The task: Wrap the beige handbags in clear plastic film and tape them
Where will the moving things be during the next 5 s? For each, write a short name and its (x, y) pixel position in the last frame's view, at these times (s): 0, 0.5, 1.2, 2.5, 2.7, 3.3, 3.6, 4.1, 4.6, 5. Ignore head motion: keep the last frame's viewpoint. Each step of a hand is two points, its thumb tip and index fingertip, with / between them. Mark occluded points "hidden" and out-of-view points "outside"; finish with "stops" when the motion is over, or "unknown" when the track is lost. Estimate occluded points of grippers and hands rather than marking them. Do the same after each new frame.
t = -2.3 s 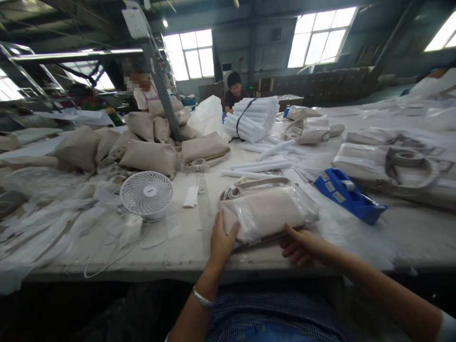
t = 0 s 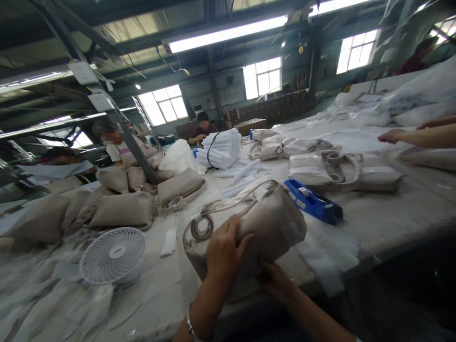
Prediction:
beige handbag: (248, 233) (242, 233) (321, 156) stops
beige handbag: (180, 187) (180, 187) (180, 187) (179, 189) (199, 222) (227, 259) (223, 244) (219, 239) (222, 241) (222, 242)
left hand: (251, 236)/(241, 217) (240, 239)/(237, 223) (224, 236)/(229, 227) (164, 166)/(156, 154) (176, 175)/(169, 169) (196, 215)/(192, 202) (210, 276)/(212, 234) (207, 264)/(216, 240) (198, 271)/(213, 249) (188, 275)/(203, 254)
right hand: (259, 255)/(254, 251) (260, 250)/(252, 245) (268, 203)/(265, 204) (246, 253)/(242, 254) (258, 236)/(254, 221) (285, 275)/(283, 246) (245, 260)/(232, 224) (247, 249)/(223, 235) (247, 248)/(228, 243) (257, 242)/(243, 240)

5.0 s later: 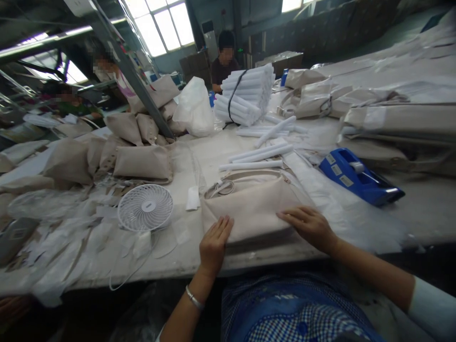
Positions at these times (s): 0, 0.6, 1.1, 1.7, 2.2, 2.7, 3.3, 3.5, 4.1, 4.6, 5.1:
white foam tube: (251, 165) (251, 165) (251, 165) (251, 165) (251, 165) (279, 129) (284, 233) (277, 230) (283, 229) hidden hidden
left hand: (219, 235)/(234, 220) (254, 240)/(250, 214) (265, 233)/(262, 213) (259, 217)/(260, 200) (257, 216)/(260, 200) (268, 235)/(267, 210) (268, 237)/(268, 209) (264, 239)/(268, 209) (266, 237)/(268, 209) (256, 233)/(273, 214) (260, 232)/(277, 217)
right hand: (293, 217)/(279, 214) (294, 236)/(282, 224) (258, 209)/(254, 191) (264, 216)/(256, 199) (280, 163)/(276, 159) (298, 161)/(296, 153) (319, 232)/(309, 226) (306, 229)/(299, 216) (305, 226)/(306, 218) (297, 239)/(288, 224) (294, 244)/(287, 245)

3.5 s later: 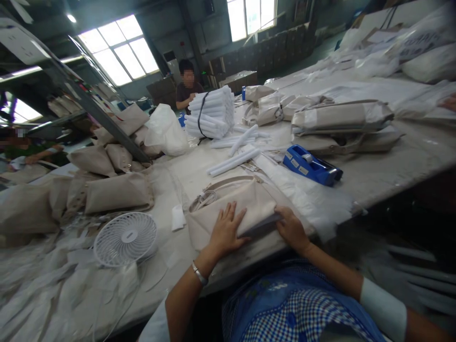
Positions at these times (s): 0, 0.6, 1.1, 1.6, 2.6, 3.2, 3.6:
beige handbag: (235, 212) (237, 211) (234, 212) (231, 213) (215, 199) (215, 200) (224, 206)
white foam tube: (258, 227) (262, 224) hidden hidden (229, 196) (231, 196) (251, 208)
clear plastic film strip: hidden hidden hidden hidden (292, 185) (288, 187) (276, 211)
left hand: (248, 238)/(245, 209) (249, 236)/(246, 209) (240, 235)/(250, 213) (244, 233)/(254, 215) (218, 217)/(211, 198) (220, 216)/(213, 197) (230, 223)/(232, 203)
right hand: (280, 219)/(271, 209) (277, 216)/(278, 209) (272, 229)/(261, 219) (270, 235)/(266, 237) (303, 199)/(296, 197) (294, 193)/(289, 194) (272, 216)/(267, 204)

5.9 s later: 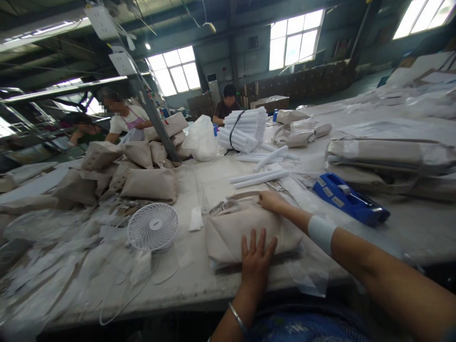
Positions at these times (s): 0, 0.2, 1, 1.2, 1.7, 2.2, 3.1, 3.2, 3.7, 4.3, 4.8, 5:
clear plastic film strip: (303, 269) (301, 265) (281, 230) (277, 227) (279, 231) (276, 224) (284, 245) (284, 246) (279, 237) (277, 230) (278, 230) (275, 224)
left hand: (268, 252)/(276, 239) (266, 250)/(275, 237) (259, 244)/(270, 229) (265, 244)/(275, 228) (273, 245)/(279, 231) (269, 244)/(278, 231) (266, 245)/(278, 231) (266, 245)/(278, 231) (271, 245)/(278, 231) stops
right hand: (258, 202)/(261, 199) (262, 196)/(264, 194) (289, 242)/(278, 243) (290, 247)/(278, 246) (264, 216)/(263, 201) (285, 226)/(277, 216) (300, 273)/(297, 255) (302, 280)/(298, 261) (292, 249)/(280, 242) (291, 254)/(286, 257) (299, 259)/(292, 253) (285, 241)/(279, 234)

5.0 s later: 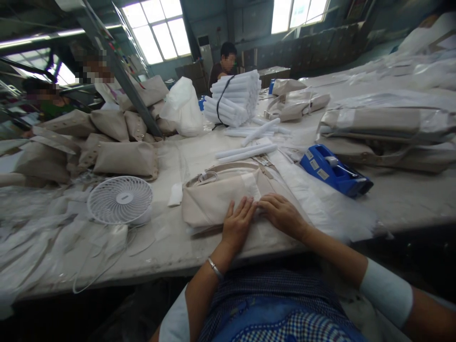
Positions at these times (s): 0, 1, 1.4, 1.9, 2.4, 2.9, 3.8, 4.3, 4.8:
right hand: (262, 212)/(256, 206) (276, 242)/(269, 239) (274, 236)/(269, 235) (268, 225)/(264, 213) (274, 231)/(265, 231) (279, 246)/(267, 245) (253, 195)/(254, 197) (275, 183)/(272, 178) (344, 167)/(347, 171)

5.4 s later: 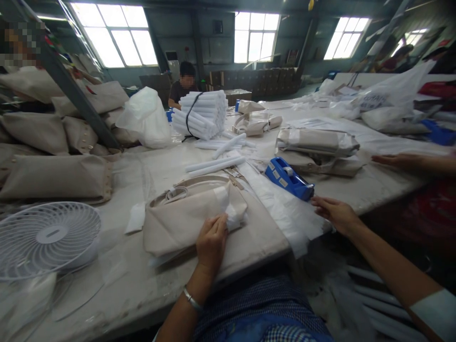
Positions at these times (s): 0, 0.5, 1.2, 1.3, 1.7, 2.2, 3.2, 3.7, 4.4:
beige handbag: (195, 218) (194, 220) (194, 218) (194, 219) (196, 218) (197, 218) (205, 218) (203, 221) (190, 211)
clear plastic film strip: (227, 206) (227, 208) (224, 212) (224, 212) (223, 208) (226, 210) (233, 211) (231, 209) (217, 190)
piece of clear tape: (312, 199) (298, 206) (224, 211) (223, 211) (223, 202) (224, 207) hidden hidden hidden
left hand: (223, 228)/(229, 215) (223, 229)/(227, 215) (222, 227)/(224, 214) (221, 227)/(224, 214) (222, 228)/(224, 215) (222, 224)/(226, 212) (181, 205)/(179, 211) (186, 251)/(186, 228) (180, 253)/(179, 237)
right hand: (314, 196)/(313, 200) (311, 211)/(300, 209) (227, 212)/(228, 208) (226, 213)/(227, 207) (221, 200)/(229, 190) (221, 202)/(217, 191) (216, 193)/(218, 195) (219, 247)/(222, 260) (207, 252)/(201, 238)

